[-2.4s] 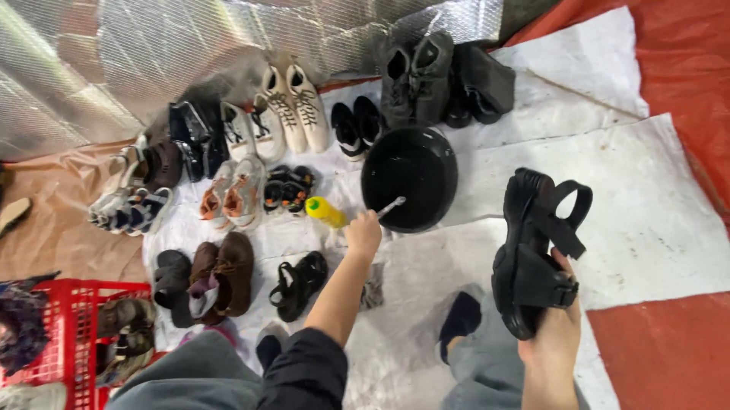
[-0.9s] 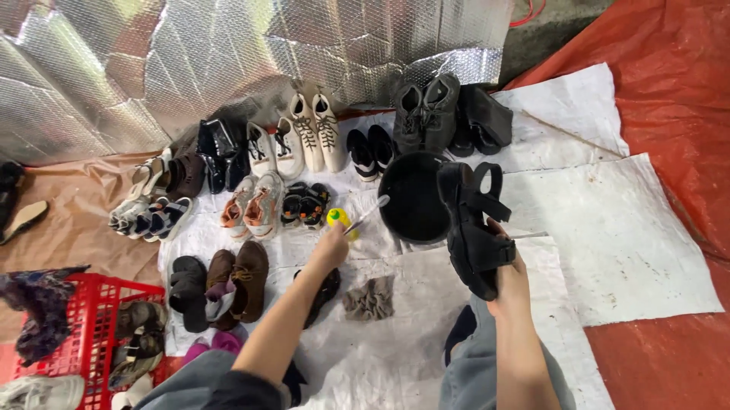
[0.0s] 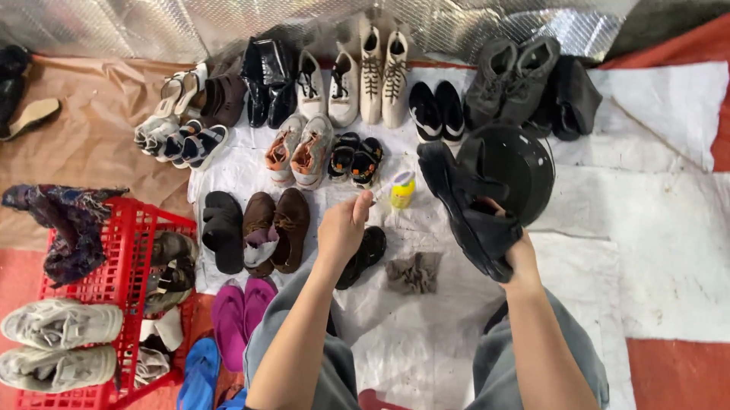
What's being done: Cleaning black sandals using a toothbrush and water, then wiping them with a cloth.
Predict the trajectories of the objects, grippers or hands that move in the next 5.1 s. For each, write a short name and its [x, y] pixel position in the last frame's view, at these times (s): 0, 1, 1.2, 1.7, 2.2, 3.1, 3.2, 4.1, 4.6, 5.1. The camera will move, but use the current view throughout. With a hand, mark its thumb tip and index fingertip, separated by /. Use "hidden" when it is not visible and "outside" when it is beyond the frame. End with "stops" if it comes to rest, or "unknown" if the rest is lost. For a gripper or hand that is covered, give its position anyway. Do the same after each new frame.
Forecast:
black strapped sandal: [470, 211] [474, 208] [477, 208] [462, 214] [462, 212] [468, 232] [467, 233] [467, 222] [474, 213] [475, 204]
white and purple toothbrush: [384, 189] [426, 206] [443, 230] [425, 217] [453, 255] [371, 175] [376, 177] [393, 188] [437, 216] [442, 232]
left hand: [368, 191]/[365, 222] [409, 212]/[387, 228] [424, 233]/[400, 241] [409, 219]/[383, 234] [442, 249]/[409, 254] [362, 185]/[345, 210] [361, 189]/[358, 204] [381, 200]/[373, 217] [423, 225]/[397, 239] [426, 235]/[402, 247]
right hand: [493, 212]/[484, 200] [505, 218]/[497, 205] [506, 220]/[500, 204] [492, 228]/[484, 216] [496, 218]/[484, 213] [496, 233]/[478, 213] [501, 229]/[478, 213] [497, 219]/[486, 212] [503, 210]/[482, 203] [505, 208]/[483, 198]

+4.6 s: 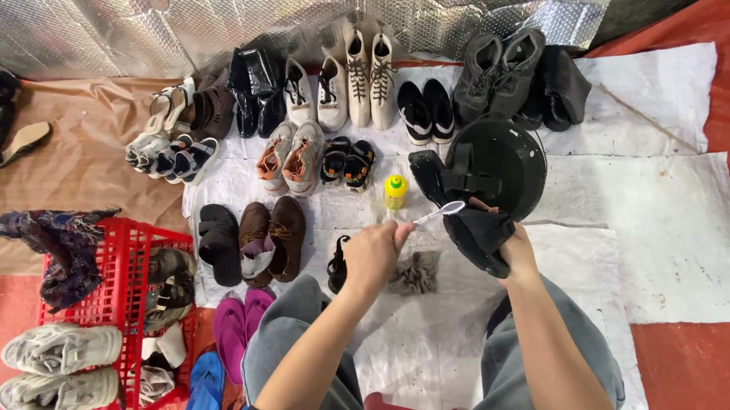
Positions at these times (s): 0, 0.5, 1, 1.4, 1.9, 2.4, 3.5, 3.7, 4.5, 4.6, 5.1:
black strapped sandal: [465, 213] [466, 204] [474, 206] [483, 201] [467, 209] [452, 235] [410, 218] [410, 221] [441, 193] stops
white and purple toothbrush: [429, 218] [435, 234] [430, 225] [447, 242] [411, 210] [341, 170] [330, 180] [331, 180] [393, 192] [391, 190] [434, 220]
left hand: [415, 227]/[390, 243] [418, 237]/[396, 250] [414, 233]/[391, 244] [430, 249]/[401, 256] [399, 217]/[376, 233] [340, 188]/[341, 199] [359, 191]/[359, 210] [358, 187]/[359, 214] [380, 208]/[373, 219] [378, 211]/[373, 218] [412, 239]/[404, 241]
right hand: [494, 209]/[473, 202] [495, 207]/[474, 198] [500, 205]/[489, 198] [512, 206]/[501, 196] [493, 208]/[482, 201] [489, 228]/[479, 225] [433, 269]/[471, 186] [430, 273]/[468, 192] [480, 224]/[513, 183] [482, 224]/[514, 185] [490, 220]/[514, 184]

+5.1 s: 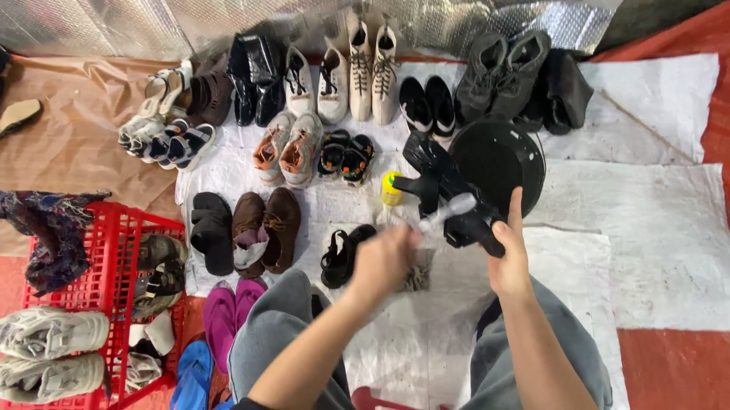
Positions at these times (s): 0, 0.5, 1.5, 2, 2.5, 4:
black strapped sandal: [448, 194] [444, 198] [458, 220] [443, 240] [475, 245] [418, 189]
white and purple toothbrush: [437, 220] [399, 190] [379, 223] [405, 244] [397, 230] [365, 184]
left hand: [414, 239]/[405, 240] [386, 208]/[376, 219] [364, 251]/[364, 251] [393, 267]/[379, 270] [391, 254]/[375, 256] [354, 207]/[348, 213]
right hand: [495, 223]/[519, 188] [486, 228]/[513, 191] [500, 254]/[515, 213] [479, 270]/[473, 235] [513, 282]/[498, 242] [460, 217]/[448, 192]

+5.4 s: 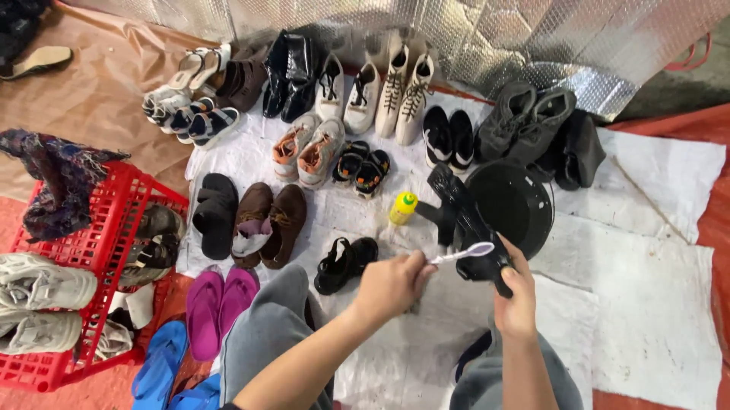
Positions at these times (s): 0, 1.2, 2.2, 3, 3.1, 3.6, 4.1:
black strapped sandal: [468, 228] [467, 250] [490, 235] [466, 219] [465, 218] [462, 199] [468, 203]
white and purple toothbrush: [454, 256] [383, 185] [405, 217] [453, 256] [439, 245] [446, 244] [413, 213]
left hand: [431, 267]/[416, 268] [380, 212]/[379, 225] [401, 226]/[387, 244] [433, 267]/[419, 268] [418, 257]/[410, 250] [446, 266]/[431, 239] [445, 261]/[435, 229]
right hand: [503, 268]/[495, 239] [535, 289]/[503, 263] [553, 272]/[523, 249] [494, 262]/[491, 245] [490, 263]/[491, 246] [471, 257]/[503, 226] [458, 279]/[493, 221]

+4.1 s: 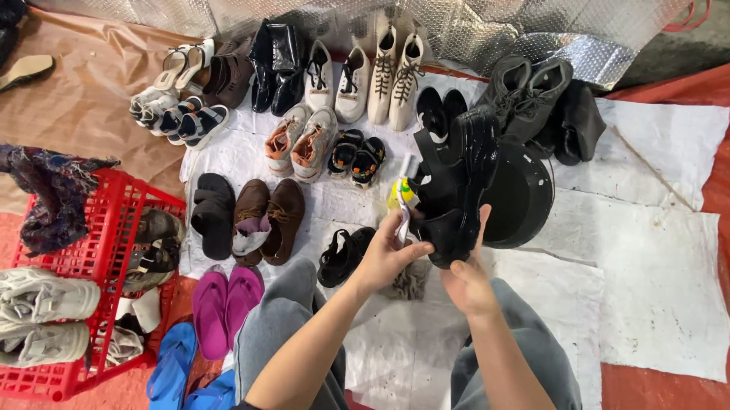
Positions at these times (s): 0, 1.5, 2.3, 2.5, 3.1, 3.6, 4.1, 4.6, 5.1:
black strapped sandal: [459, 188] [530, 224] [531, 239] [531, 238] [526, 238] [538, 240] [533, 244] [512, 244] [519, 242]
white and purple toothbrush: [403, 200] [446, 229] [431, 227] [430, 246] [435, 252] [437, 245] [435, 245] [425, 236] [426, 228]
left hand: [437, 247]/[426, 216] [430, 247]/[416, 254] [418, 245]/[402, 253] [418, 255]/[403, 261] [419, 257]/[406, 258] [421, 251]/[407, 254] [420, 249]/[406, 254] [419, 242]/[403, 247] [412, 237]/[395, 243]
right hand: [451, 265]/[484, 205] [547, 236]/[544, 224] [581, 256]/[562, 225] [571, 259]/[557, 224] [519, 274]/[538, 218] [523, 277]/[533, 217] [527, 274]/[542, 213] [516, 273]/[537, 212] [518, 277]/[517, 250]

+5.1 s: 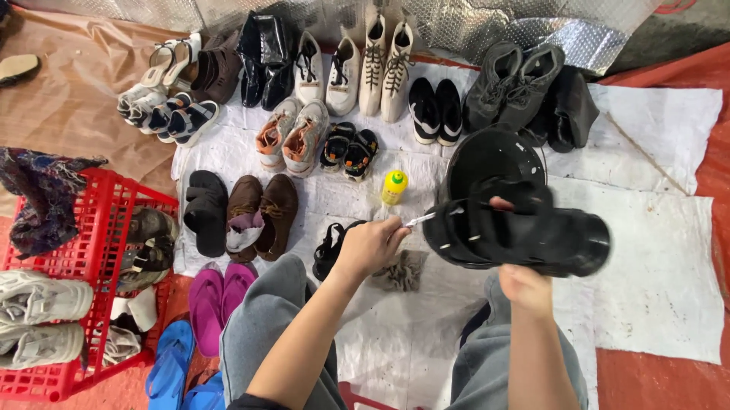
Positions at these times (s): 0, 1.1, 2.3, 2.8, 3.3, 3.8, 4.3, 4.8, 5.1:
black strapped sandal: [516, 232] [489, 233] [491, 234] [536, 226] [531, 229] [531, 233] [527, 216] [432, 226] [437, 216]
white and purple toothbrush: [421, 220] [427, 225] [432, 232] [421, 226] [418, 225] [414, 227] [385, 188] [353, 175] [373, 181]
left hand: [407, 230]/[391, 236] [411, 238]/[397, 240] [411, 235]/[399, 235] [407, 234]/[389, 237] [403, 234]/[386, 238] [403, 236]/[386, 242] [399, 216]/[397, 221] [403, 210]/[384, 203] [403, 213]/[389, 194]
right hand: [515, 267]/[514, 240] [503, 265]/[506, 227] [505, 265]/[513, 214] [527, 263]/[536, 204] [530, 269]/[541, 203] [520, 263]/[540, 201] [517, 237]/[528, 219] [488, 257]/[459, 209] [494, 246]/[469, 226]

